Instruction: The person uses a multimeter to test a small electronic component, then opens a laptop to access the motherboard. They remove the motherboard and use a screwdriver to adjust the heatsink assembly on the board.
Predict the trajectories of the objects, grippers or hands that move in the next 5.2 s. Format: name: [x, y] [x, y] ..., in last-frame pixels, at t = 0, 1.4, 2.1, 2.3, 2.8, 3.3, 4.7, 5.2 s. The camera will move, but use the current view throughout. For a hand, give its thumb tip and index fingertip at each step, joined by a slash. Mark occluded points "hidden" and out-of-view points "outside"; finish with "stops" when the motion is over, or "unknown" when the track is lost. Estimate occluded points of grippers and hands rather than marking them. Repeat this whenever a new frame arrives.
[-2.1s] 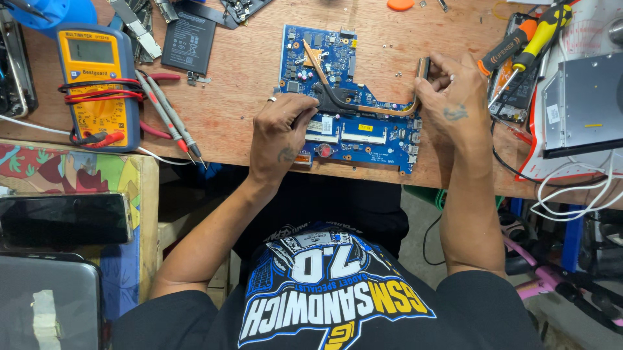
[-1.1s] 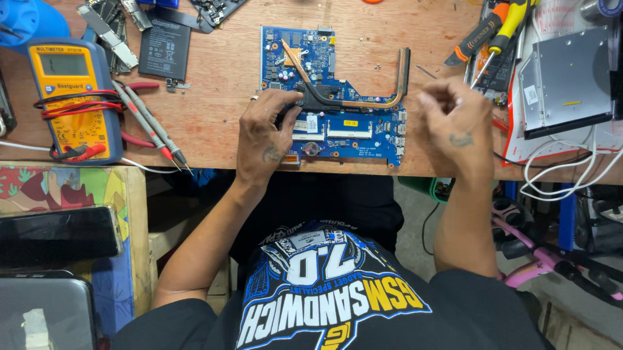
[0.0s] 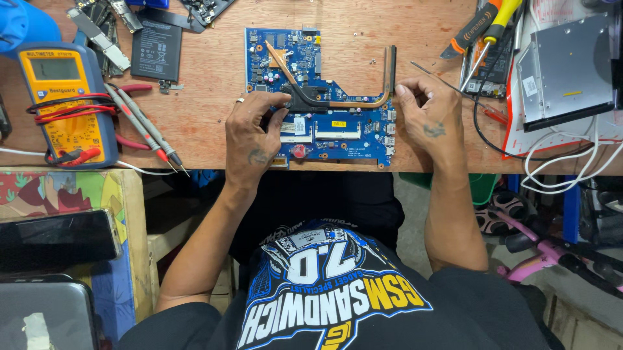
red-handled screwdriver: [471, 99] [471, 99] [469, 91] [510, 75] [466, 39] outside [212, 10] [183, 7]
tiny silver screw: hidden hidden hidden hidden hidden hidden [279, 45] [273, 66]
left hand: [287, 110]/[288, 98] [286, 113]/[287, 97] [284, 111]/[284, 88] [285, 112]/[285, 92] [285, 114]/[283, 99] [284, 115]/[280, 98] [258, 71]/[259, 69] [279, 80]/[273, 69]
right hand: [400, 87]/[400, 87] [390, 99]/[399, 95] [478, 103]/[480, 97] [494, 73]/[501, 69] [467, 11]/[460, 6] outside outside [315, 28]/[319, 20]

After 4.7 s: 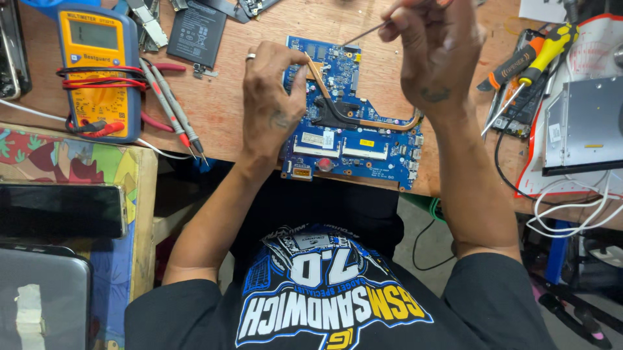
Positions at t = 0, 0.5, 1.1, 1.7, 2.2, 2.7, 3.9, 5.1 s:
red-handled screwdriver: [404, 16] [400, 29] [396, 32] [394, 32] [390, 34] [358, 24] [348, 13] [359, 15]
tiny silver screw: [340, 48] [324, 66] [323, 66] [322, 68] [322, 67] [322, 67] hidden hidden
left hand: [305, 68]/[307, 67] [323, 81]/[318, 68] [324, 83]/[317, 72] [324, 84]/[318, 71] [324, 83]/[317, 72] [325, 83]/[316, 72] [324, 82]/[316, 70] [334, 59]/[331, 55]
right hand: [402, 9]/[409, 10] [376, 37]/[382, 30] [372, 39]/[375, 32] [371, 40]/[374, 34] [367, 44]/[372, 36] [349, 35]/[347, 34] [324, 41]/[346, 44] [324, 45]/[349, 50]

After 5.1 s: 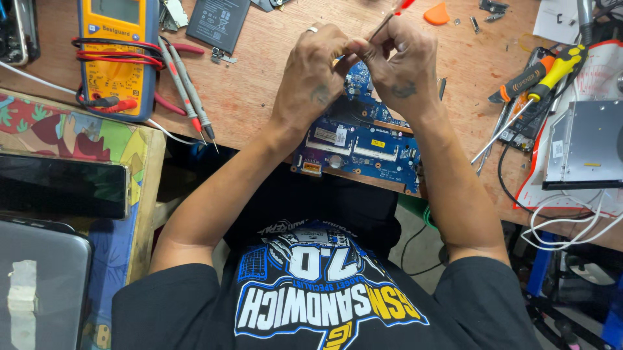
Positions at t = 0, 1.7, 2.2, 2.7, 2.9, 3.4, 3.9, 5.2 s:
red-handled screwdriver: [391, 15] [384, 8] [383, 14] [386, 14] [390, 18] [542, 21] [526, 17] [532, 26]
left hand: [359, 57]/[356, 53] [360, 53]/[360, 49] [359, 53]/[360, 51] [358, 52]/[360, 51] [358, 54]/[361, 51] [415, 81]/[412, 80] [426, 39]/[427, 36] [404, 34]/[398, 24]
right hand: [350, 42]/[374, 49] outside [392, 4]/[396, 2] [388, 3]/outside [407, 17]/[406, 10] outside/[593, 18] [528, 10]/[546, 12] [514, 26]/[514, 20]

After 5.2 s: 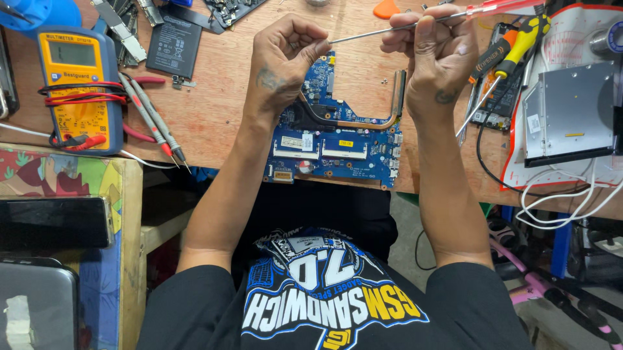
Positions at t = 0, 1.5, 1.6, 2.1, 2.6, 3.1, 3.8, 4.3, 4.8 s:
red-handled screwdriver: [443, 18] [315, 37] [310, 38] [286, 44] [273, 52] [277, 39] [261, 51] stops
tiny silver screw: [329, 42] [265, 93] [263, 93] [261, 94] hidden hidden hidden hidden hidden
left hand: [330, 45]/[324, 37] [266, 95]/[270, 89] [265, 95]/[270, 89] [263, 94]/[269, 88] [267, 93]/[268, 88] [276, 80]/[278, 79] [278, 84]/[281, 81] [269, 84]/[277, 76] [269, 85]/[276, 74]
right hand: [426, 22]/[428, 16] [291, 56]/[300, 49] [287, 58]/[297, 51] [267, 64]/[269, 58] [260, 71]/[271, 65] [256, 71]/[271, 35] [263, 44]/[268, 16] stops

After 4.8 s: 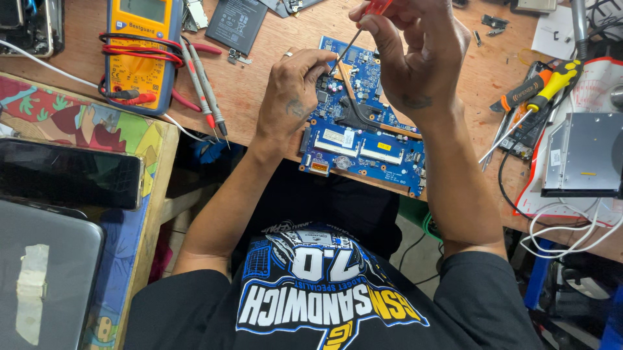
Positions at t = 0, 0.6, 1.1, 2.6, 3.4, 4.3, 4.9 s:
right hand: [364, 20]/outside [361, 16]/outside [355, 17]/outside [347, 13]/outside [355, 25]/outside [348, 19]/[365, 5] [355, 14]/outside

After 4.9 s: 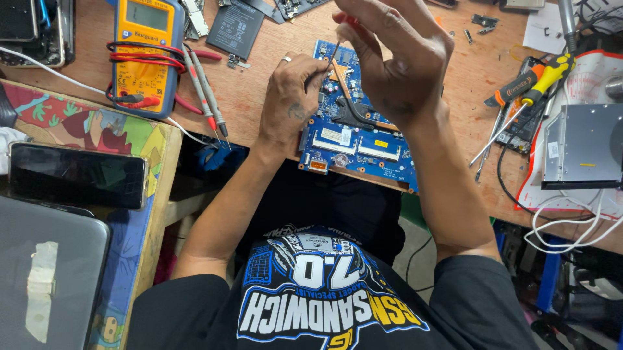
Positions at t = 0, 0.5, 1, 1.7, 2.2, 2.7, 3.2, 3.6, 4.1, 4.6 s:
blue laptop motherboard: [366, 122] [366, 122] [357, 131] [357, 131] [353, 130] [358, 128] [368, 125] stops
copper heatsink with bent heat pipe: [377, 122] [377, 122] [365, 135] [365, 134] [364, 133] [368, 131] [378, 124] stops
red-handled screwdriver: [346, 28] [348, 22] [347, 28] [417, 97] [442, 122] [451, 107] [445, 90] [436, 90] [432, 130] [427, 128]
left hand: [326, 71]/[330, 67] [326, 69]/[329, 65] [326, 70]/[328, 69] [324, 77]/[327, 69] [326, 73]/[325, 73] [326, 76]/[325, 75] [327, 74]/[327, 72] [331, 75]/[333, 75] [347, 107]/[356, 105] [317, 91]/[340, 92]
right hand: [343, 19]/outside [346, 20]/outside [341, 22]/outside [467, 85]/[469, 77] [423, 124]/[440, 133] [430, 102]/[452, 102] [426, 91]/[435, 86] [421, 85]/[427, 85] [391, 116]/[388, 110] [386, 121]/[381, 115]

